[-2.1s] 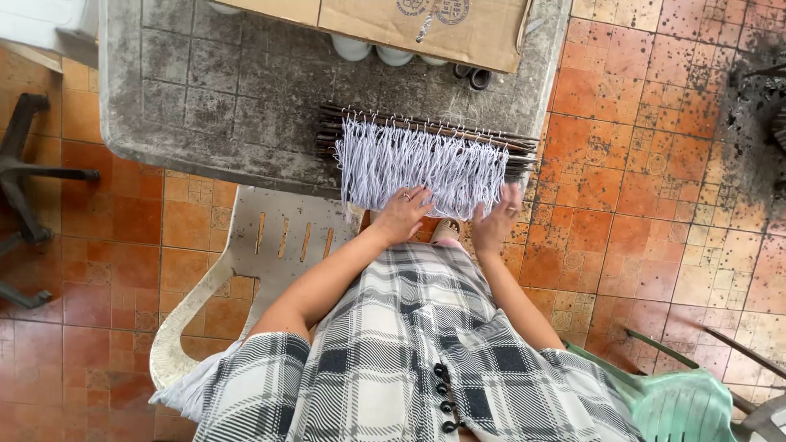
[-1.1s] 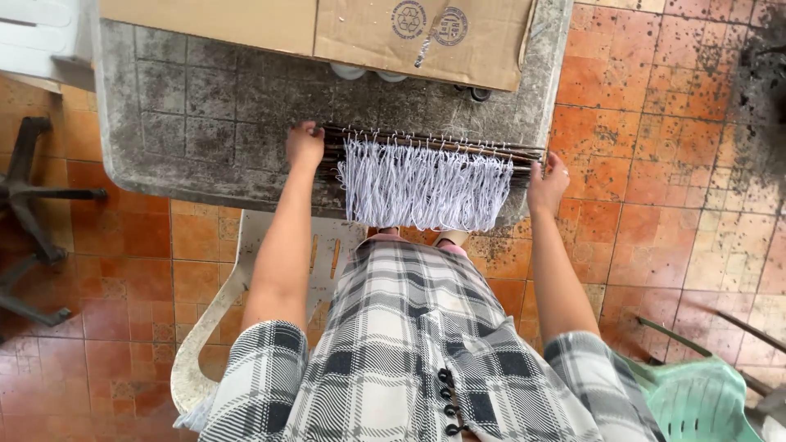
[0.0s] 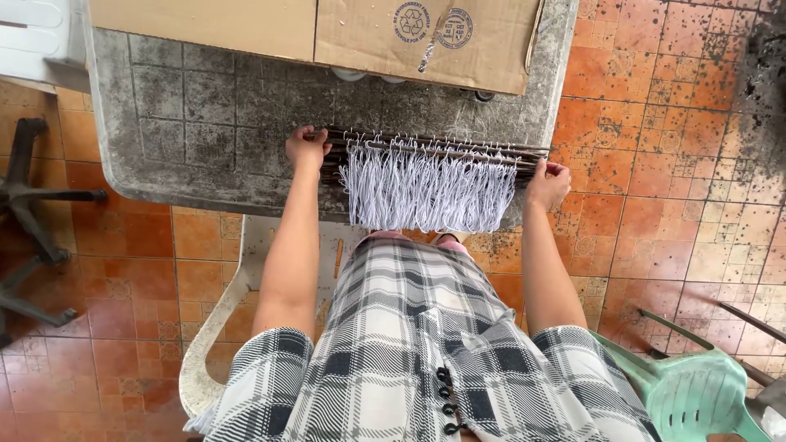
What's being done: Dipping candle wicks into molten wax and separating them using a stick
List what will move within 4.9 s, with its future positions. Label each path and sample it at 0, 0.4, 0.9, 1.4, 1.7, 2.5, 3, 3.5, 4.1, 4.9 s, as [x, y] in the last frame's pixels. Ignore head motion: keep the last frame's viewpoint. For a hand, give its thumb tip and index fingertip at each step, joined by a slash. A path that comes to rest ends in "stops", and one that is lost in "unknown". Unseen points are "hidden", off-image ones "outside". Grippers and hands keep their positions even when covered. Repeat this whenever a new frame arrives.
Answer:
bundle of wooden rods with white wicks: [431, 150] [431, 149] [430, 150] [432, 148] [434, 150] [434, 188] [500, 267] [728, 368] outside outside
left hand: [323, 132]/[314, 134] [322, 132]/[319, 136] [325, 130]/[321, 137] [329, 131]/[320, 131] [333, 131]/[327, 130] [326, 159]/[317, 165] [419, 230]/[414, 229] [692, 305]/[680, 288] outside outside
right hand: [541, 162]/[547, 169] [537, 158]/[548, 157] [538, 159]/[549, 157] [549, 154]/[563, 151] [547, 155]/[548, 151] [558, 190]/[551, 195] [609, 290]/[596, 296] outside outside outside

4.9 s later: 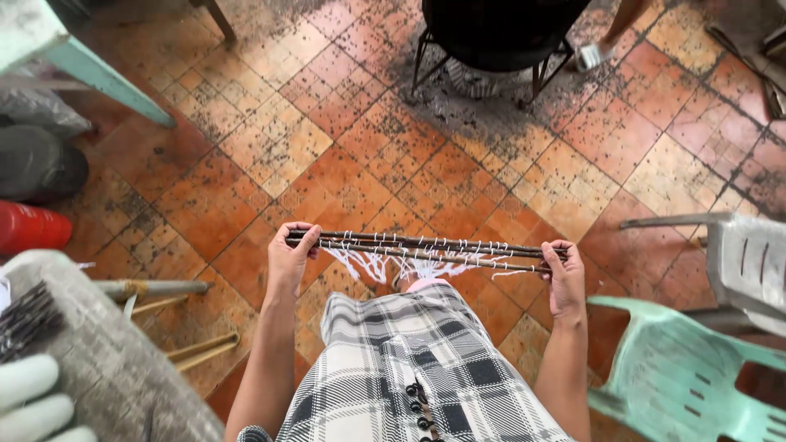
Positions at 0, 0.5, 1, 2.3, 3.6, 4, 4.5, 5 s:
bundle of wooden rods with white wicks: [425, 249] [463, 95] outside outside outside outside outside outside
left hand: [317, 228]/[310, 228] [365, 71]/[356, 76] outside outside outside outside outside outside
right hand: [547, 245]/[551, 246] [579, 88]/[582, 92] outside outside outside outside outside outside

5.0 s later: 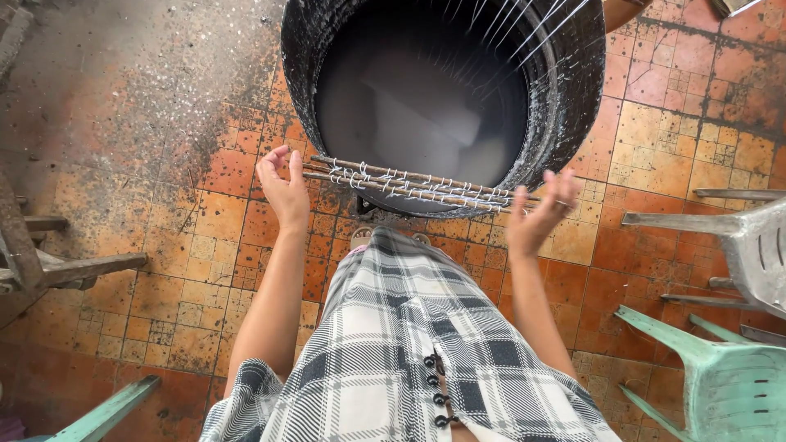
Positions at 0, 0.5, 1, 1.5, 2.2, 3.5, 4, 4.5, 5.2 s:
bundle of wooden rods with white wicks: [415, 185] [426, 187] [417, 185] [447, 103] stops
left hand: [294, 154]/[286, 151] [318, 175]/[316, 172] [358, 184]/[355, 187] [435, 224]/[435, 222] outside outside outside outside outside/[295, 436]
right hand: [523, 184]/[548, 170] [409, 223]/[418, 187] [425, 234]/[434, 200] [503, 320]/[521, 313] outside outside outside outside outside

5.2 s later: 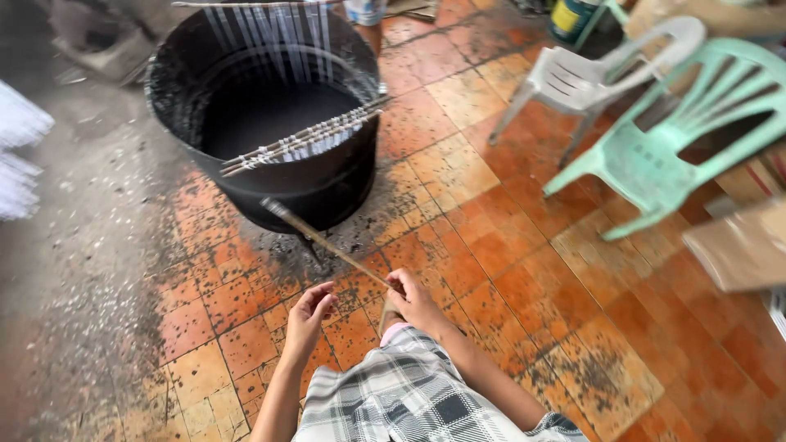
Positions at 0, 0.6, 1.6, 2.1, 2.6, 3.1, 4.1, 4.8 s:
bundle of wooden rods with white wicks: [305, 136] [327, 169] [344, 201] [342, 200] [339, 191] [342, 181] [333, 168] [322, 157]
single wooden rod with white wicks: hidden [307, 118] [304, 109] [270, 108] [266, 88] [248, 31] [302, 159] [298, 157]
long wax-tipped wooden stick: [356, 265] [337, 99] [304, 98] [301, 94] [303, 88] stops
left hand: [329, 297]/[332, 285] [287, 127]/[284, 122] [284, 119]/[284, 123] [255, 116]/[252, 115] [245, 98]/[241, 90] [229, 38]/[224, 34] [289, 165]/[286, 161] [284, 164]/[281, 160]
right hand: [389, 291]/[387, 280] [346, 124]/[329, 109] [312, 123]/[296, 105] [306, 115]/[291, 94] [302, 108]/[289, 88] stops

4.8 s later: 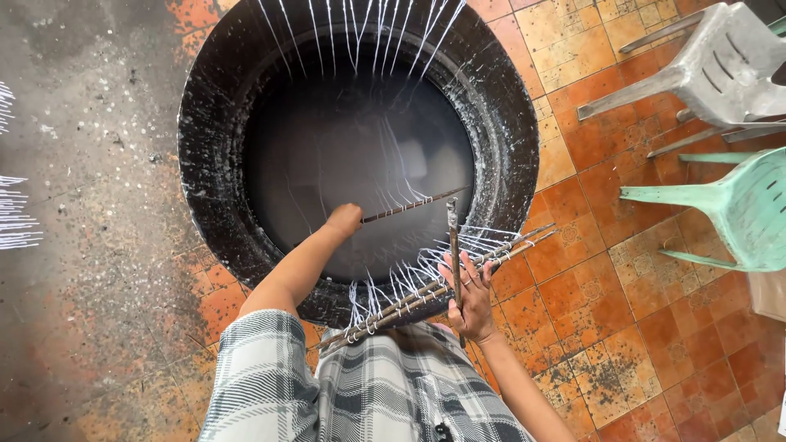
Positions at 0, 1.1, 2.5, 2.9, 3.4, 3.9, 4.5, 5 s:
bundle of wooden rods with white wicks: [435, 289] [441, 286] [436, 287] [438, 316] stops
single wooden rod with white wicks: [378, 216] [378, 205] [382, 215] [373, 168] [372, 198] [397, 218] [426, 234] [429, 216]
long wax-tipped wooden stick: [456, 270] [465, 274] [463, 270] [532, 219] [482, 183] [492, 177] [524, 184] [522, 181]
left hand: [360, 226]/[356, 219] [355, 216]/[352, 209] [354, 224]/[353, 216] [339, 171]/[338, 166] [335, 200]/[327, 196] [372, 251]/[358, 213] [329, 270]/[325, 273] [367, 233]/[363, 225]
right hand: [449, 302]/[436, 266] [450, 298]/[443, 261] [448, 300]/[439, 264] [510, 254]/[500, 233] [450, 211]/[455, 195] [471, 215]/[484, 191] [496, 223]/[512, 200] [498, 222]/[516, 202]

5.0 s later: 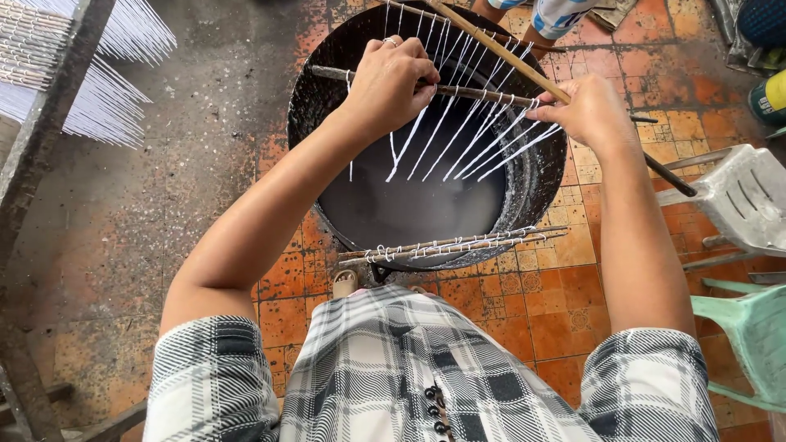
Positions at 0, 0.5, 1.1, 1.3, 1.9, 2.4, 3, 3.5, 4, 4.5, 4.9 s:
single wooden rod with white wicks: [479, 95] [478, 97] [482, 99] [483, 101] [477, 100] [480, 99] [478, 105] [469, 105] [466, 103] [459, 102] [452, 88]
long wax-tipped wooden stick: [550, 86] [552, 93] [557, 98] [558, 99] [556, 92] [563, 91] [562, 92] [593, 97] [595, 105] [577, 100] [606, 105]
left hand: [435, 87]/[434, 82] [435, 91]/[433, 88] [417, 88]/[428, 85] [429, 96]/[429, 85] [389, 94]/[393, 85] [353, 89]/[359, 88] [349, 85]/[349, 91] [344, 86]/[344, 93] [331, 83]/[331, 91] [322, 83]/[323, 92] [307, 80]/[313, 88]
right hand: [526, 118]/[542, 111] [526, 119]/[540, 112] [528, 122]/[541, 114] [528, 124]/[542, 115] [531, 122]/[545, 113] [536, 120]/[550, 110] [535, 117]/[539, 114] [558, 111]/[557, 102] [565, 124]/[568, 114] [549, 119]/[548, 108] [613, 137]/[602, 130]

